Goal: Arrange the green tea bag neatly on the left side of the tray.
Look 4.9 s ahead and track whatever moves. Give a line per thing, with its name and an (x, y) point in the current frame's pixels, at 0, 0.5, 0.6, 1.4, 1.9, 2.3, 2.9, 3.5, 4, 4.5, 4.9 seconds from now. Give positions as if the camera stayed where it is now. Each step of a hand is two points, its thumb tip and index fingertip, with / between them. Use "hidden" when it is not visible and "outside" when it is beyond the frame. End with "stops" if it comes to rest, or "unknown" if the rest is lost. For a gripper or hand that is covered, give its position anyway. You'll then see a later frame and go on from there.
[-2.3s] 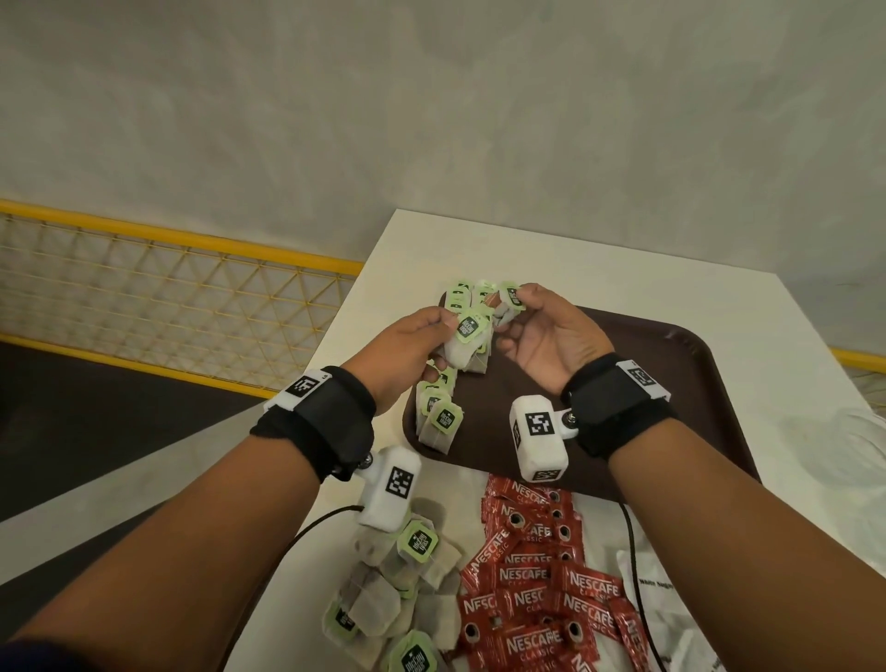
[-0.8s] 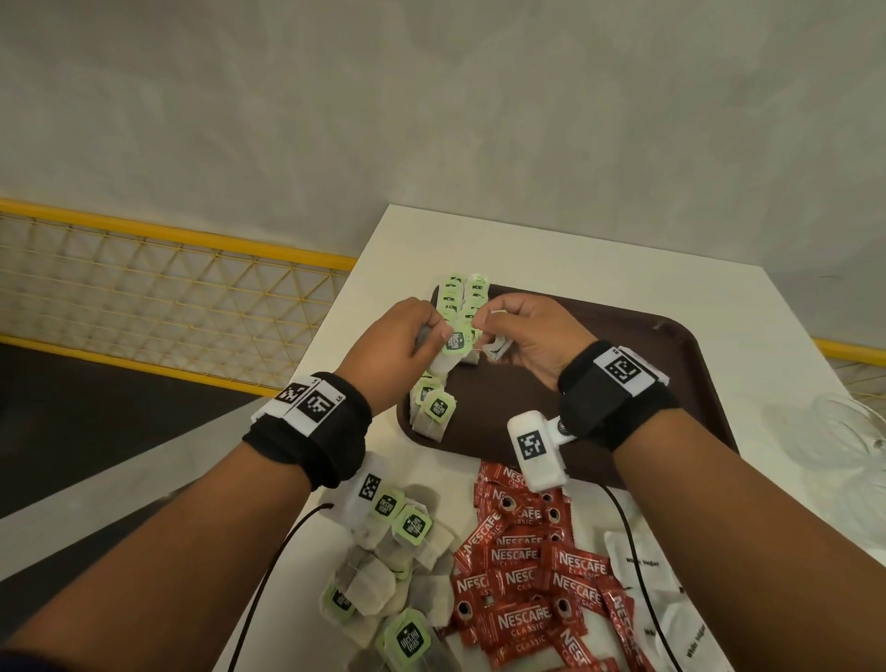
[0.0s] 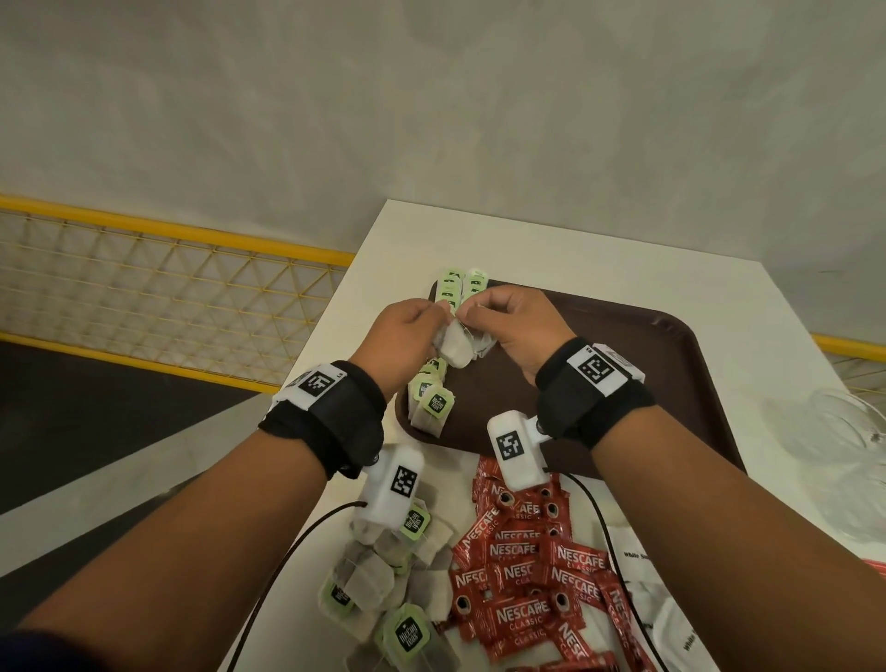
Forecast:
green-tagged tea bag: (483, 345) (484, 361) (485, 364) (492, 381) (469, 364) (465, 347) (461, 355) hidden hidden hidden hidden
green-tagged tea bag: (454, 342) (449, 347) (442, 338) (442, 344) (424, 344) (416, 346) (432, 335) (465, 358) (463, 359) (462, 366) hidden
green-tagged tea bag: hidden hidden hidden hidden hidden hidden hidden (408, 346) (407, 340) (447, 330) (464, 367)
left hand: (442, 306)/(444, 335) (446, 322)/(450, 332) (440, 314)/(446, 326) (427, 322)/(434, 335) (409, 323)/(414, 337) (401, 322)/(407, 338) (414, 313)/(420, 328) (394, 330)/(417, 331) (408, 345)/(406, 329) (435, 333)/(425, 320) (426, 363)/(421, 360)
right hand: (463, 315)/(458, 318) (454, 336)/(448, 331) (448, 344)/(445, 339) (455, 342)/(474, 366) (472, 363)/(475, 351) (469, 349)/(478, 336) (438, 321)/(446, 339) (468, 356)/(475, 352) (463, 352)/(476, 368) (454, 323)/(462, 321) (469, 355)/(473, 351)

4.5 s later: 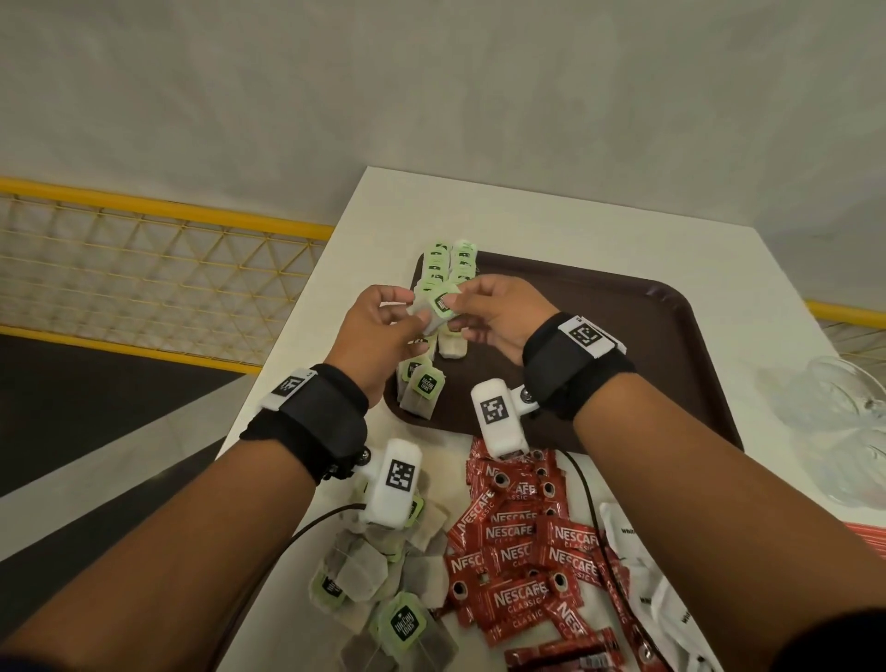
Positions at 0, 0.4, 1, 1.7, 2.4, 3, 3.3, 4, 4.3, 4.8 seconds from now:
green-tagged tea bag: (436, 308) (455, 346) (447, 352) (435, 397) (435, 397) (435, 397) (435, 397) hidden hidden hidden
green-tagged tea bag: (422, 517) (422, 517) (422, 517) (422, 517) (400, 507) (416, 476) (413, 440) (423, 402) (429, 398) (449, 367)
green-tagged tea bag: hidden hidden hidden (371, 498) (368, 495) (374, 443) (382, 449) (387, 388) (383, 377) (369, 373)
left hand: (423, 310)/(411, 297) (414, 342)/(409, 339) (421, 387)/(405, 368) (407, 391)/(391, 392) (368, 505)/(357, 469) (361, 452)/(372, 434) (381, 405)/(405, 413) (405, 384)/(393, 378) (390, 368)/(380, 363) (371, 365)/(358, 353)
right hand: (443, 298)/(452, 296) (459, 331)/(464, 327) (452, 337)/(462, 332) (427, 385)/(446, 380) (398, 521)/(407, 469) (413, 481)/(413, 441) (412, 442)/(414, 404) (418, 399)/(433, 362) (425, 392)/(440, 373) (457, 363)/(469, 358)

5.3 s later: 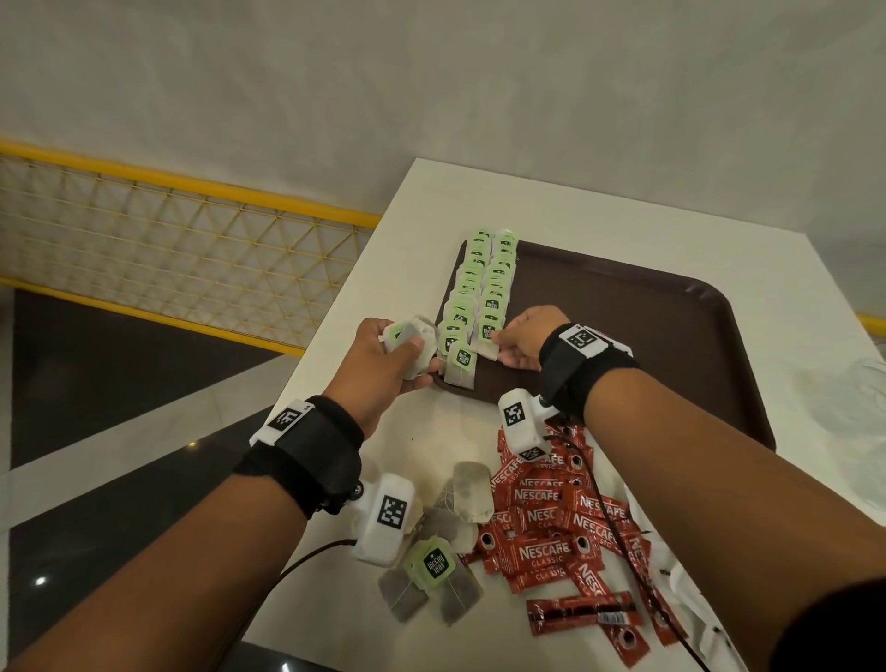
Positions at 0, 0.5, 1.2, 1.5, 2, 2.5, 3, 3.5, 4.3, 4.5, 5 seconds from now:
green-tagged tea bag: (417, 341) (451, 324) (485, 304) (456, 319) (474, 319) (493, 352) stops
green-tagged tea bag: (397, 335) (424, 320) (410, 320) (428, 338) hidden hidden hidden hidden (437, 322) stops
left hand: (415, 333)/(404, 326) (466, 331)/(440, 316) (422, 329)/(427, 304) (436, 311)/(452, 320) (462, 306)/(467, 316) (456, 364)/(434, 354) (456, 355)/(429, 358) (443, 351)/(424, 366) (457, 330)/(448, 317) (459, 321)/(458, 324) (459, 315)/(452, 322)
right hand: (492, 334)/(506, 334) (462, 306)/(466, 315) (497, 302)/(502, 289) (467, 328)/(464, 312) (470, 324)/(480, 317) (492, 356)/(501, 349) (491, 347)/(501, 346) (482, 349)/(500, 352) (479, 313)/(488, 309) (489, 311)/(496, 294) (467, 306)/(478, 296)

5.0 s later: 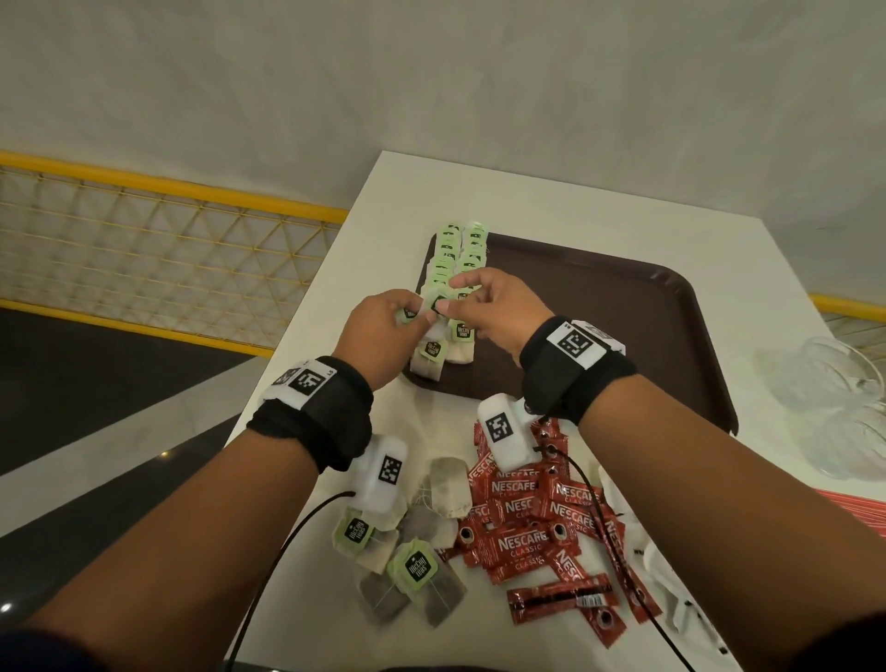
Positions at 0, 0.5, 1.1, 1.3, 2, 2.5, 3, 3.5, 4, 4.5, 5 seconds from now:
green-tagged tea bag: (438, 310) (463, 354) (457, 348) (458, 349) (461, 358) (458, 352) (458, 348) (458, 351) stops
green-tagged tea bag: (407, 314) (405, 323) (419, 334) (430, 332) (432, 353) (435, 344) (432, 346) (427, 351) stops
green-tagged tea bag: (448, 486) (448, 486) (448, 486) (448, 486) (448, 486) (448, 486) (448, 486) (448, 486) (446, 483) (432, 484) (435, 508)
green-tagged tea bag: hidden hidden hidden hidden hidden hidden hidden (376, 486) (379, 485) (370, 474) (374, 521)
green-tagged tea bag: (363, 538) (363, 538) (363, 538) (363, 538) (363, 538) (363, 538) (363, 538) (363, 538) (363, 538) (363, 538) (366, 502)
left hand: (430, 311)/(423, 318) (394, 329)/(421, 303) (406, 331)/(393, 290) (419, 330)/(404, 294) (420, 355)/(424, 338) (419, 350)/(429, 334) (417, 340)/(420, 331) (415, 355)/(409, 361) (371, 511)/(394, 457) (377, 487)/(367, 473) (379, 547)/(388, 504)
right hand: (437, 301)/(449, 291) (470, 351)/(473, 346) (464, 334)/(477, 341) (444, 316)/(456, 329) (459, 352)/(466, 345) (455, 356)/(456, 335) (459, 346)/(468, 329) (445, 378)/(450, 356) (449, 491)/(409, 465) (439, 486)/(437, 466) (432, 528)/(422, 478)

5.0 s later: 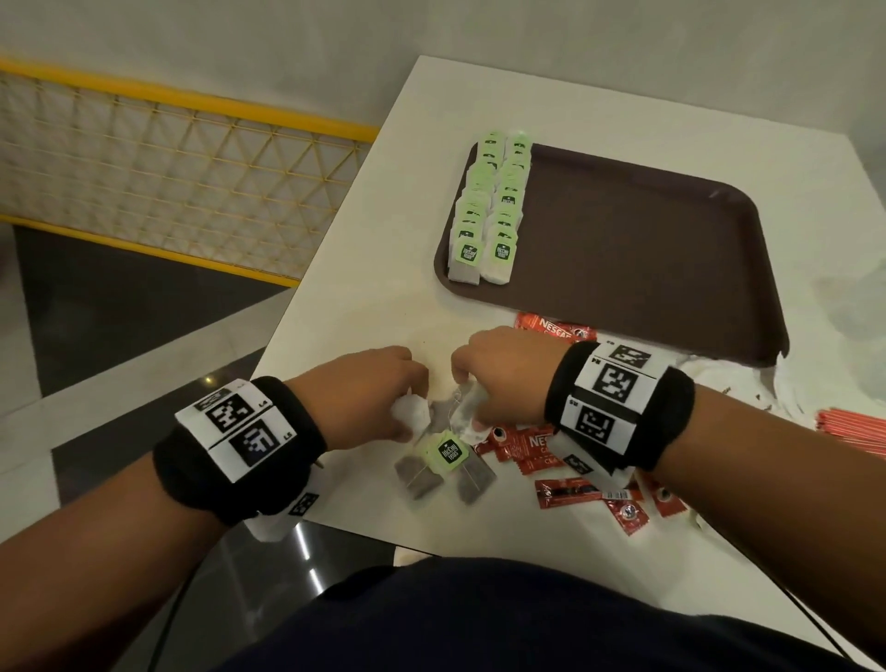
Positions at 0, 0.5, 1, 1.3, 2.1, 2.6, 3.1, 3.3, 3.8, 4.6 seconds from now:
green-tagged tea bag: (469, 403) (465, 396) (478, 302) (460, 270) (480, 237) (499, 259) stops
green-tagged tea bag: hidden hidden hidden hidden hidden hidden hidden hidden (458, 231) (495, 226)
green-tagged tea bag: (411, 412) (410, 403) (417, 293) (437, 271) (449, 223) (419, 234) (417, 236) (421, 238) (427, 233) (413, 221)
green-tagged tea bag: (406, 386) (410, 356) (414, 326) hidden hidden hidden hidden hidden hidden hidden
left hand: (415, 434)/(424, 399) (421, 416)/(425, 391) (435, 294)/(439, 299) (449, 233)/(474, 251) (486, 235)/(500, 219) (436, 245)/(435, 232) (437, 250)/(426, 233) (443, 253)/(428, 236) (463, 253)/(436, 229) (433, 221)/(418, 206)
right hand: (466, 420)/(457, 378) (462, 401)/(454, 378) (465, 316)/(471, 300) (456, 268)/(465, 269) (486, 231)/(486, 236) (505, 259)/(508, 261) (501, 262)/(515, 263) (494, 234)/(506, 228) (453, 214)/(456, 212) (500, 205)/(515, 201)

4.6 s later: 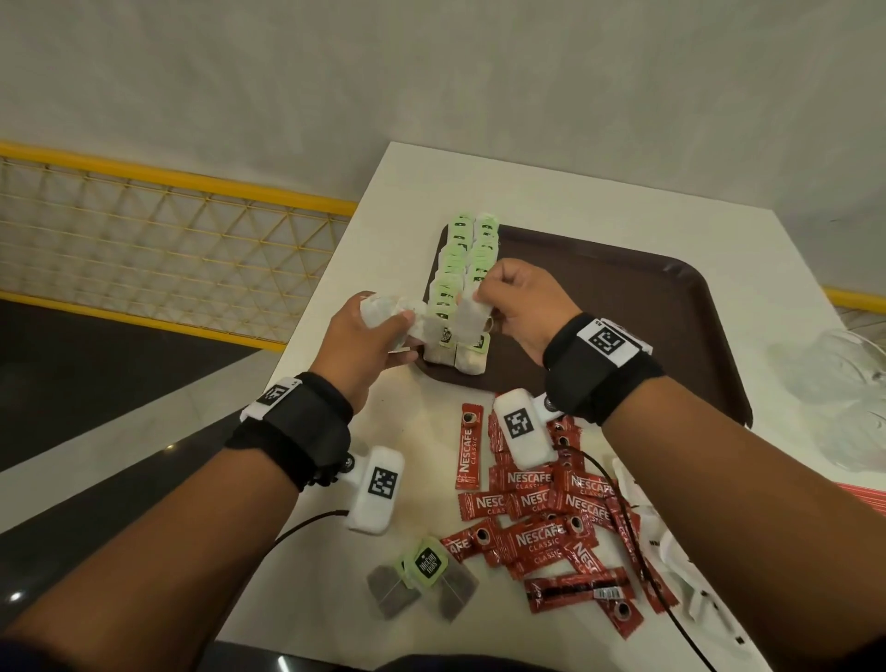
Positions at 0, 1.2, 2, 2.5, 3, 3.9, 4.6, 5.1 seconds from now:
green-tagged tea bag: (469, 317) (472, 354) (473, 348) (475, 355) (468, 357) (472, 368) stops
green-tagged tea bag: (389, 312) (386, 325) (403, 337) (400, 344) (412, 346) (442, 329) (438, 341) (438, 343)
green-tagged tea bag: hidden hidden hidden hidden hidden (392, 336) (390, 331) (408, 345)
left hand: (408, 313)/(393, 296) (406, 325)/(395, 313) (411, 311)/(416, 317) (412, 319)/(417, 321) (410, 343)/(429, 333) (384, 298)/(405, 311) (385, 317)/(398, 315) (407, 332)/(428, 333)
right hand: (473, 296)/(487, 295) (468, 353)/(484, 331) (468, 351)/(487, 357) (473, 359)/(493, 325) (473, 353)/(471, 344) (452, 324)/(462, 334) (447, 337)/(462, 322) (413, 303)/(415, 295)

